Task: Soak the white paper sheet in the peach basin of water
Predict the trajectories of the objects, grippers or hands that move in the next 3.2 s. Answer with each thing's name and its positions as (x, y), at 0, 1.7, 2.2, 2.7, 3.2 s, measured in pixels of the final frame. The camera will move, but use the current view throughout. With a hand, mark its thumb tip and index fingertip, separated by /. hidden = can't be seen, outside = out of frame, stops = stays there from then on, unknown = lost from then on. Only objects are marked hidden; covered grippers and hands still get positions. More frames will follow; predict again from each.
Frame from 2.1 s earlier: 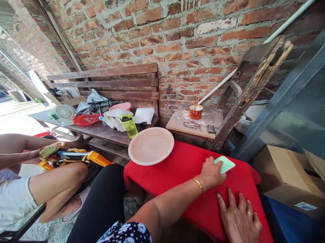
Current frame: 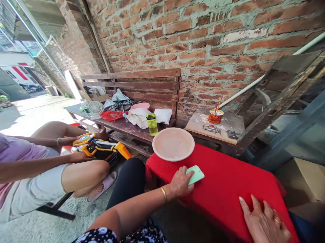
mint green scrub brush: (194, 175) (192, 178) (198, 161) (208, 155) (245, 175)
left hand: (193, 186)/(194, 174) (192, 189)/(189, 175) (200, 170)/(197, 160) (211, 163)/(206, 155) (246, 184)/(243, 174)

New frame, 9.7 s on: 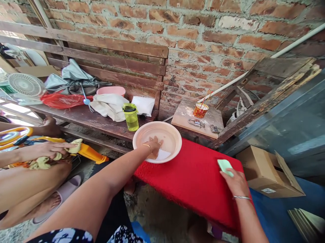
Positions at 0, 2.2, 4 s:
mint green scrub brush: (225, 168) (259, 195) (210, 199)
right hand: (222, 172)/(225, 170) (254, 194)/(259, 198) (207, 206)/(210, 197)

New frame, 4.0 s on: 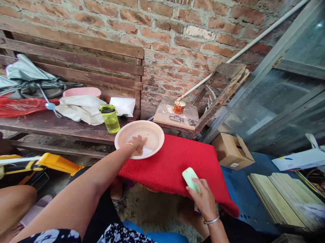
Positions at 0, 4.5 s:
mint green scrub brush: (191, 180) (208, 176)
left hand: (140, 156)/(147, 139) (208, 149)/(203, 154)
right hand: (189, 186)/(191, 179) (205, 179)/(208, 176)

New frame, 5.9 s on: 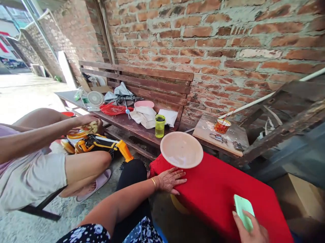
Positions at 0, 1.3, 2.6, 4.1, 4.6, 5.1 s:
mint green scrub brush: hidden (248, 204) (285, 225) (249, 177) (310, 237) hidden
left hand: (179, 196)/(186, 180) (192, 197)/(192, 185) (190, 195)/(192, 185) (185, 194)/(190, 184) (185, 190)/(189, 182) (185, 185)/(188, 181)

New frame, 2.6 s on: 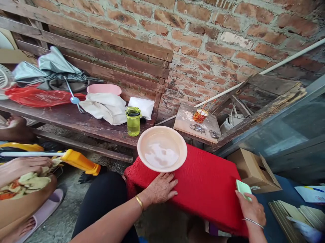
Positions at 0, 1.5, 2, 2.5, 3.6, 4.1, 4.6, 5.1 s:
mint green scrub brush: (244, 190) (220, 159) (255, 192) hidden (231, 178) (251, 189) (207, 170) (246, 185)
left hand: (177, 194)/(178, 181) (171, 193)/(175, 182) (171, 188)/(174, 179) (170, 183)/(173, 178) stops
right hand: (236, 187)/(242, 192) (217, 162)/(220, 162) (252, 190)/(252, 194) unknown

